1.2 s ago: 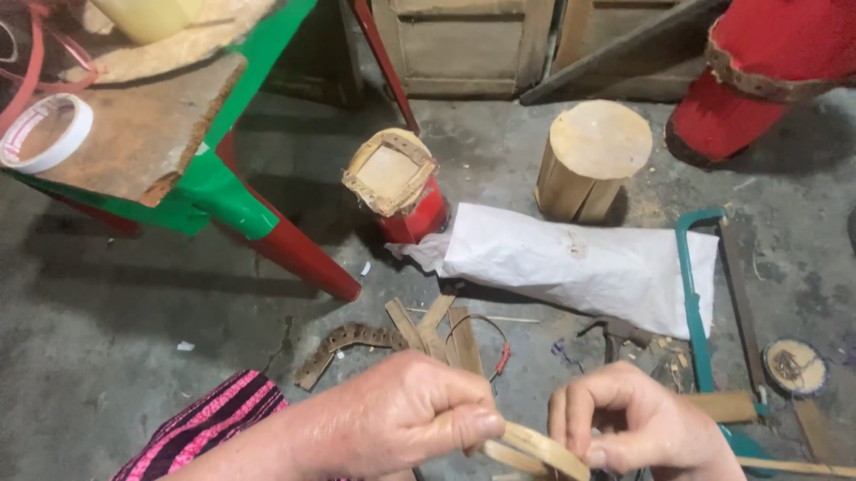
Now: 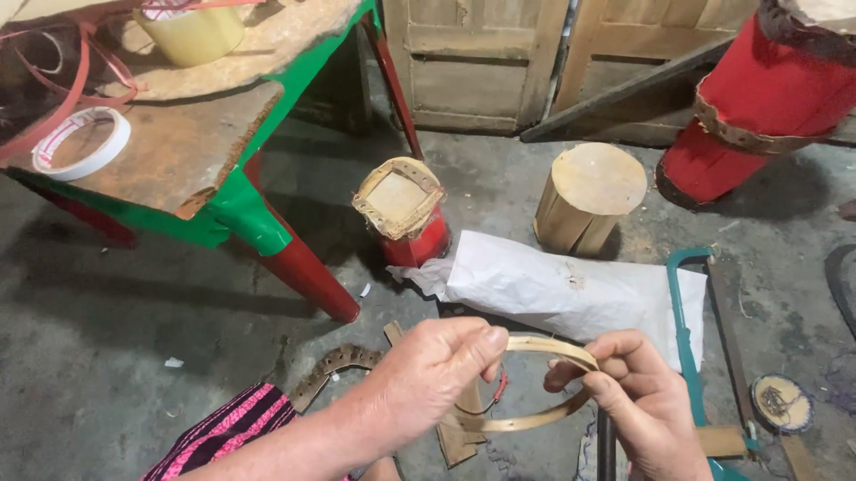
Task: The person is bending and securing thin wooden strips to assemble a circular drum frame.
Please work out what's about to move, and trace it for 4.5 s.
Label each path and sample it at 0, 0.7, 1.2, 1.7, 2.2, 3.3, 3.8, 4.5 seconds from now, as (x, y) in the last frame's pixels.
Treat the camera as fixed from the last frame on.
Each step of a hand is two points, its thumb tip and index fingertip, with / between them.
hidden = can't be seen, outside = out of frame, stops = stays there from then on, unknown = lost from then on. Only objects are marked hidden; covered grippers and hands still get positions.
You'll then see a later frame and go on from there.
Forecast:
thin bamboo strip hoop: (524, 383) (589, 376) (573, 394) (502, 367) (493, 361) (481, 367) (482, 378) (481, 368)
left hand: (503, 330)/(482, 381) (589, 335)/(557, 381) (584, 423)/(533, 426) (550, 459)/(486, 451) (532, 429)/(484, 438) (484, 424)/(471, 446) (491, 444)/(473, 470) (469, 426)/(451, 443)
right hand: (594, 368)/(589, 360) (678, 354)/(634, 350) (681, 399)/(658, 390) (614, 381)/(603, 395) (581, 373)/(572, 383) (558, 414)/(553, 401) (553, 431)/(548, 409) (569, 411)/(546, 372)

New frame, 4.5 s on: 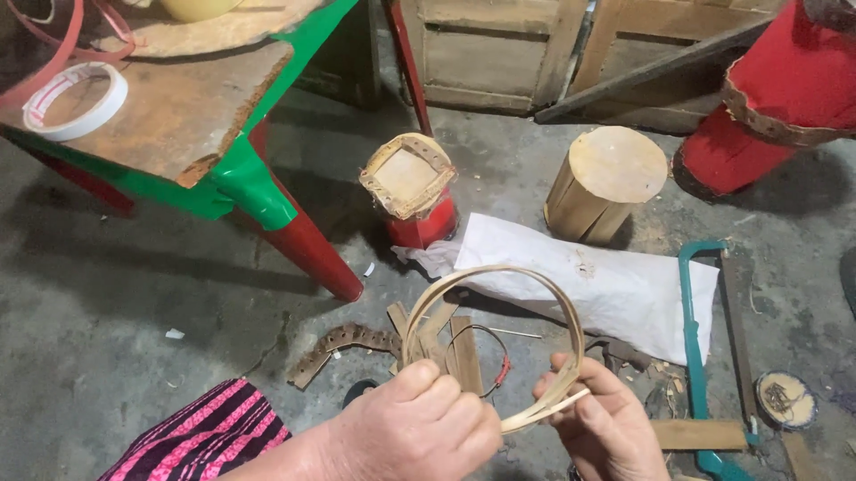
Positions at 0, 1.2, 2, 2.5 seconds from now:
thin bamboo strip hoop: (492, 350) (489, 352) (481, 376) (476, 386)
left hand: (483, 409)/(463, 426) (513, 434)/(465, 423) (504, 441)/(450, 440) (502, 446)/(445, 445)
right hand: (578, 397)/(555, 357) (578, 380)/(577, 371) (561, 417)/(558, 409) (557, 427)/(549, 425)

